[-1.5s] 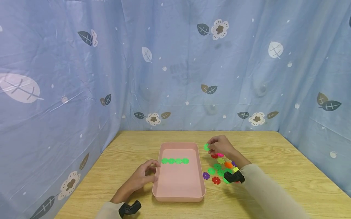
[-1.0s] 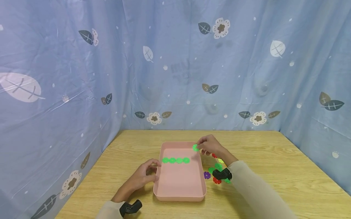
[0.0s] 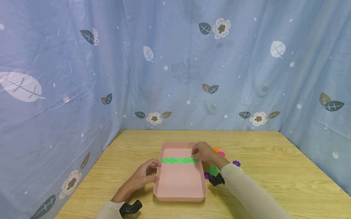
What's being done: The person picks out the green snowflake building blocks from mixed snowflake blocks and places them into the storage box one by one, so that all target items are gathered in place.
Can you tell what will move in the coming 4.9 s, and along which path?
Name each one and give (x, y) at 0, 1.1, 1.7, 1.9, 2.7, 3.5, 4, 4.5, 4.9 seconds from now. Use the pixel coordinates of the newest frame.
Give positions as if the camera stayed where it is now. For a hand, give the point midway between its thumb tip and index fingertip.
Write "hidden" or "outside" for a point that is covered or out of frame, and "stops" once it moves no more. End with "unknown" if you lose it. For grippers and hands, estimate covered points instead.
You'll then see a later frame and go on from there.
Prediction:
green snowflake block: (213, 172) (213, 172) (213, 172) (213, 172) (213, 172) (212, 170) (210, 167) (198, 155) (186, 155)
right hand: (194, 158) (196, 153) (205, 151) (206, 154) (211, 170) (214, 172) (211, 165) (198, 154) (186, 153)

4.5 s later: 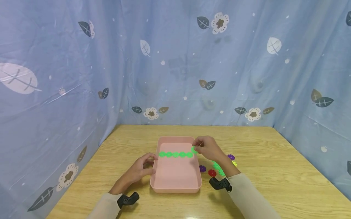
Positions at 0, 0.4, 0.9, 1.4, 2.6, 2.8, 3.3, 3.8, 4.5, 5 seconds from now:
green snowflake block: (195, 150) (183, 149) (171, 151) (164, 159) stops
right hand: (194, 148) (182, 148) (171, 150) (166, 158) (165, 157) (165, 155) (181, 149) (197, 149) (215, 160) (214, 162)

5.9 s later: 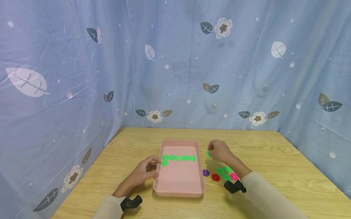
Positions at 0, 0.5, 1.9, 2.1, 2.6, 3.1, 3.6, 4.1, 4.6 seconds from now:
green snowflake block: (209, 154) (194, 148) (173, 165) stops
right hand: (211, 153) (195, 148) (175, 164) (176, 166) (176, 165) (176, 164) (178, 160) (189, 156) (203, 157)

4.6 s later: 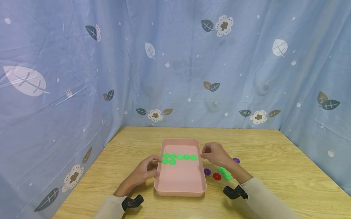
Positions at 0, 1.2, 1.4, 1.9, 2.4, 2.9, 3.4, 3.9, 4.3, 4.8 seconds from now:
green snowflake block: (221, 170) (221, 169) (221, 169) (221, 168) (214, 160) (198, 155) (187, 154) (182, 160) (181, 162) (180, 162)
right hand: (203, 156) (222, 173) (222, 173) (222, 169) (216, 159) (199, 153) (189, 152) (185, 157) (183, 161) (182, 163)

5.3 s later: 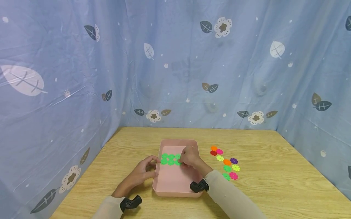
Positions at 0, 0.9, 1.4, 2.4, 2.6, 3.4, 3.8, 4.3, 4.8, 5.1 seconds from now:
green snowflake block: (228, 168) (228, 168) (228, 168) (228, 168) (227, 169) (226, 167) (226, 167) (220, 159) (204, 153) (196, 153)
right hand: (181, 162) (189, 154) (204, 154) (228, 165) (229, 169) (228, 169) (228, 167) (222, 159) (206, 152) (198, 152)

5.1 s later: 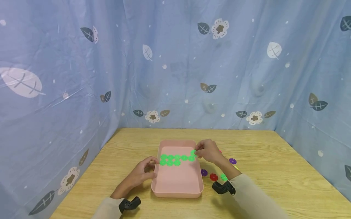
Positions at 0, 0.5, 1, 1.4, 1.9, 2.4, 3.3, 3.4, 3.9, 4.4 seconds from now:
green snowflake block: (194, 153) (186, 158) (185, 163) stops
right hand: (196, 153) (189, 157) (187, 162) (186, 163) (186, 161) (192, 157) (213, 165) (215, 167) (223, 177) (225, 179)

